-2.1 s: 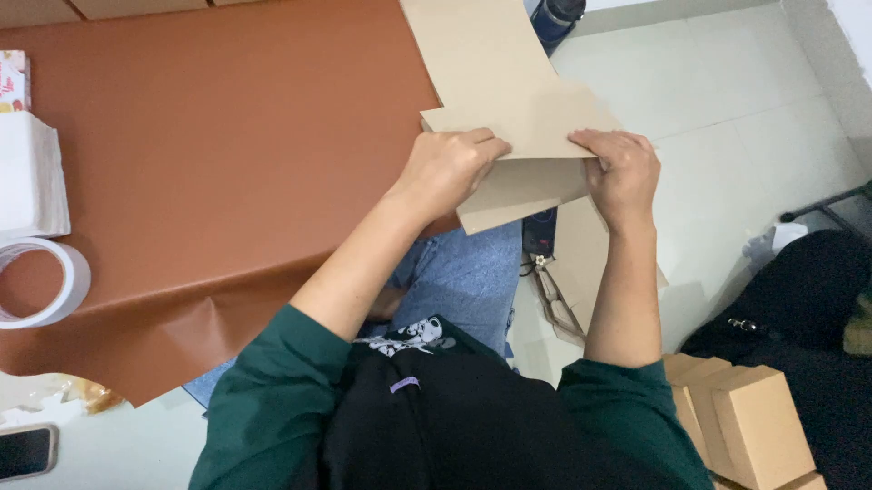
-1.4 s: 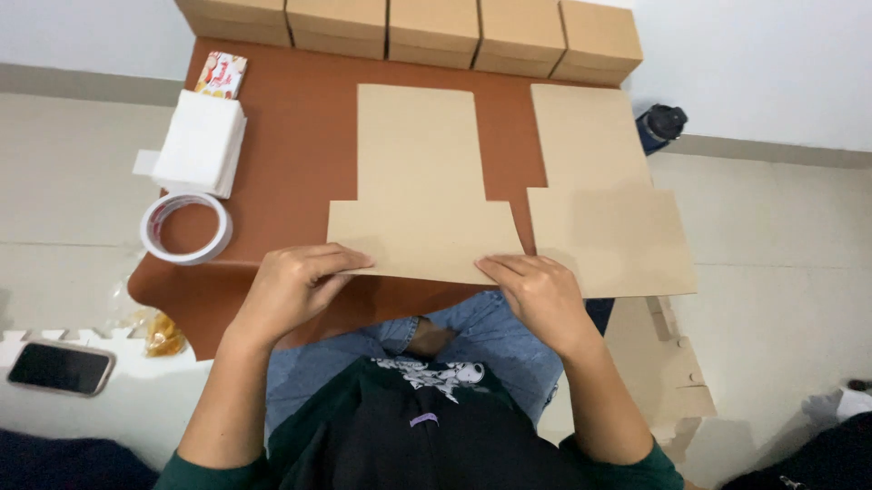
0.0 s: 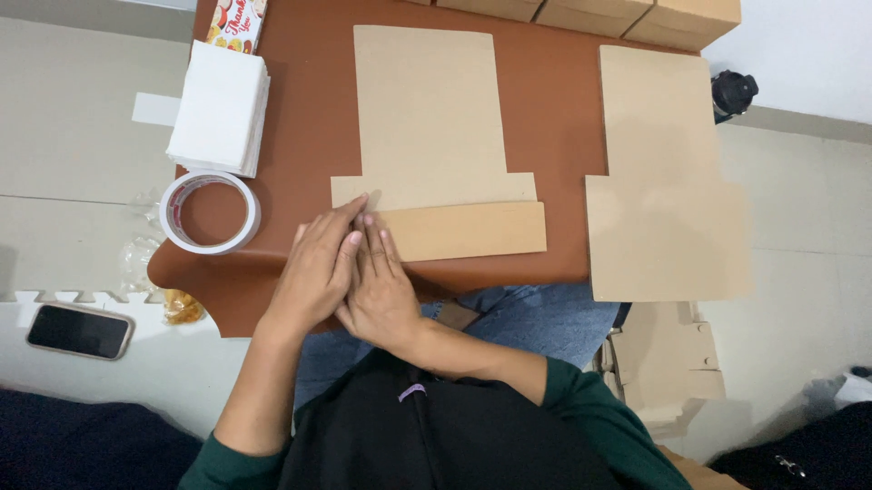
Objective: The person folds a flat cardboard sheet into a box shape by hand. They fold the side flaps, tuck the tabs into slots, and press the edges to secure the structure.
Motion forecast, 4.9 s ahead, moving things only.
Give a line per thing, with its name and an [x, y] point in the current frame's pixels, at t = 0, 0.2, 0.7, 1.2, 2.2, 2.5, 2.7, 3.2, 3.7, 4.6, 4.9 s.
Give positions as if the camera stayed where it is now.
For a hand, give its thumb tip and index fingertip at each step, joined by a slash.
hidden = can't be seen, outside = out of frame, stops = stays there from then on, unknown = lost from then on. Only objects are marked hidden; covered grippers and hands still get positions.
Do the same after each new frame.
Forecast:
brown cardboard box blank: [432, 157] [430, 154] [436, 204] [441, 173] [456, 179] [449, 180] [451, 180] [436, 206] stops
left hand: [355, 233]/[367, 199] [391, 290]/[378, 210] [358, 289]/[374, 271] [367, 184]/[330, 185] [400, 206]/[373, 164] [376, 209]/[382, 173] [364, 221]/[387, 175] [435, 229]/[435, 181] [465, 196]/[476, 167] [467, 142]/[467, 147] [467, 163]/[471, 132]
right hand: [328, 296]/[345, 236] [404, 294]/[424, 217] [524, 292]/[506, 272] [534, 190]/[571, 154] [391, 230]/[385, 175] [489, 209]/[496, 163] [495, 219]/[513, 168] [497, 200]/[529, 163] [509, 189]/[523, 175] [506, 217]/[493, 193] [500, 218]/[486, 184]

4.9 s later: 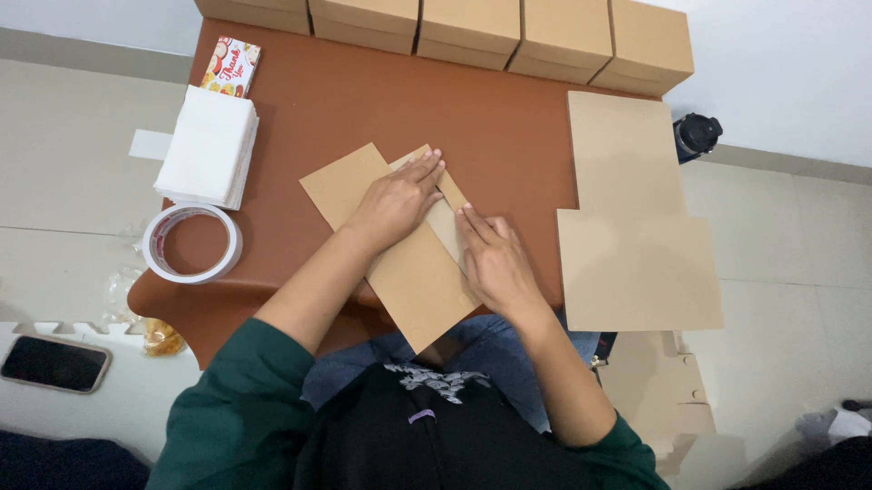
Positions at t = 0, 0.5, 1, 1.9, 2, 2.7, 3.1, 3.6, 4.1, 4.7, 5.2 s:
brown cardboard box blank: [411, 238] [408, 236] [412, 238] [462, 217] [461, 216] [421, 223] [421, 223] [421, 221] [417, 227] [424, 175] [428, 177]
left hand: [440, 195]/[444, 167] [410, 185]/[428, 159] [412, 189]/[426, 171] [409, 225]/[405, 226] [389, 232]/[391, 238] [435, 241]/[437, 199] [436, 241]/[433, 199] [435, 241]/[431, 199] [440, 242]/[405, 177] [429, 271]/[427, 209] [429, 287]/[433, 278]
right hand: [472, 248]/[459, 216] [436, 186]/[426, 170] [503, 284]/[492, 260] [543, 224]/[554, 207] [557, 216]/[569, 197] [437, 284]/[423, 258] [465, 248]/[461, 216] [453, 184]/[451, 157] [497, 264]/[485, 232] [503, 123]/[508, 105] [529, 286]/[512, 272]

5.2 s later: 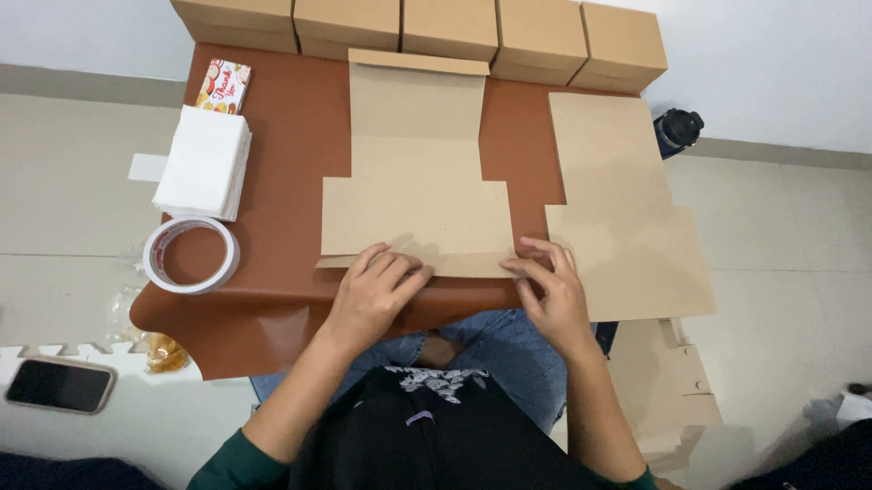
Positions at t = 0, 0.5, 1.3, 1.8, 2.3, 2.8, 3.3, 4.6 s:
left hand: [423, 283]/[426, 274] [431, 295]/[441, 274] [436, 294]/[437, 260] [371, 297]/[321, 257] [388, 298]/[397, 253] [397, 271]/[401, 246] [399, 267]/[391, 229] [442, 229]/[445, 196]
right hand: [520, 277]/[502, 264] [504, 287]/[506, 265] [448, 287]/[455, 248] [435, 291]/[430, 253] [437, 291]/[437, 244] [426, 289]/[422, 252] [449, 272]/[513, 218] [449, 263]/[448, 224]

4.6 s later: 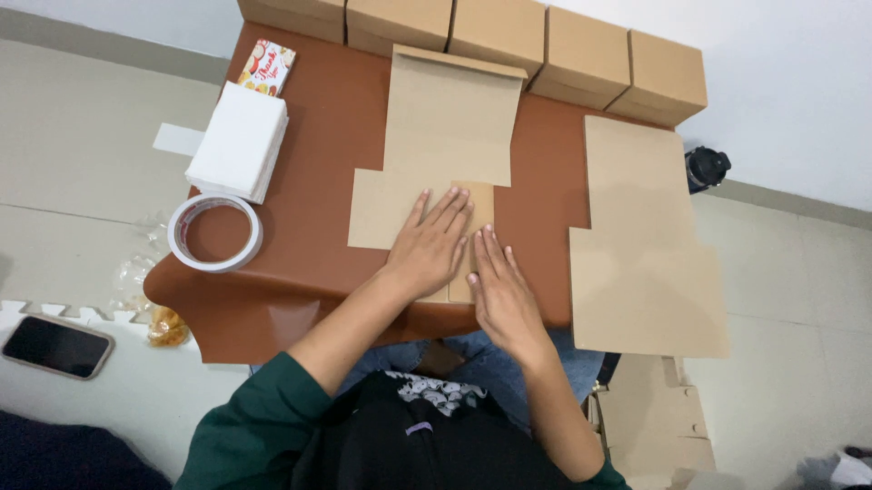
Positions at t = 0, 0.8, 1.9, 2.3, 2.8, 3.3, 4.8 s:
brown cardboard box blank: [439, 180] [444, 182] [448, 182] [457, 177] [453, 182] [449, 185] [432, 197]
left hand: [467, 240]/[473, 207] [391, 220]/[369, 190] [400, 249]/[359, 195] [411, 250]/[433, 207] [433, 245]/[429, 200] [431, 202]/[428, 175] [406, 254]/[410, 228]
right hand: [472, 274]/[474, 235] [423, 280]/[434, 233] [410, 291]/[428, 235] [411, 292]/[446, 228] [407, 296]/[456, 230] [437, 304]/[434, 252] [527, 240]/[541, 199]

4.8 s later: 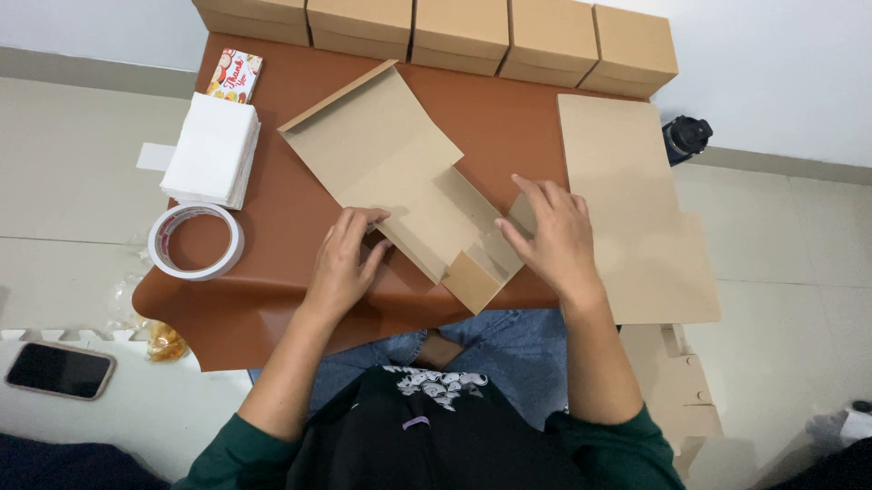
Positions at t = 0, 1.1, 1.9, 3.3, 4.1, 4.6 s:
brown cardboard box blank: [406, 188] [404, 193] [422, 201] [419, 200] stops
left hand: [387, 246]/[387, 220] [408, 229]/[345, 187] [395, 238]/[397, 166] [380, 185]/[352, 146] [429, 109]/[437, 94] [433, 103]/[435, 85]
right hand: [504, 222]/[514, 180] [448, 245]/[486, 177] [451, 213]/[486, 170] [455, 173]/[463, 133] [458, 171]/[453, 140] [461, 170]/[434, 135]

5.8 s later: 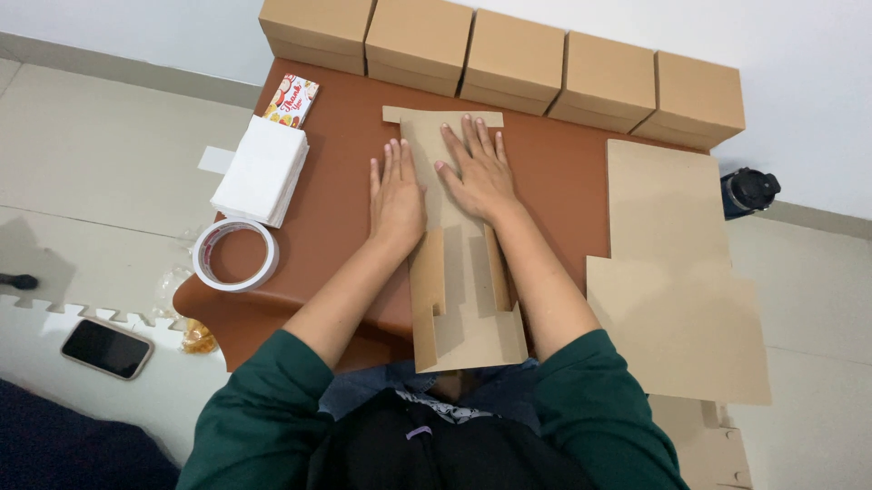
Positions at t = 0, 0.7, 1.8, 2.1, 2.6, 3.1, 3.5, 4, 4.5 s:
brown cardboard box blank: [454, 229] [452, 234] [456, 183] [469, 191] [466, 205] [465, 204] [463, 206] [458, 209] [453, 206]
left hand: [419, 188]/[403, 144] [405, 156]/[415, 138] [499, 234]/[513, 197] [469, 253]/[476, 256] [504, 297]/[502, 298] [514, 302]/[499, 313] [518, 305]/[501, 315] [516, 301]/[501, 308] [510, 311]/[497, 304]
right hand: [435, 163]/[442, 130] [449, 148]/[445, 124] [577, 256]/[589, 235] [581, 276]/[589, 281] [528, 297]/[529, 292] [531, 296]/[527, 294] [532, 300]/[525, 297] [527, 306]/[522, 305] [519, 293]/[516, 298]

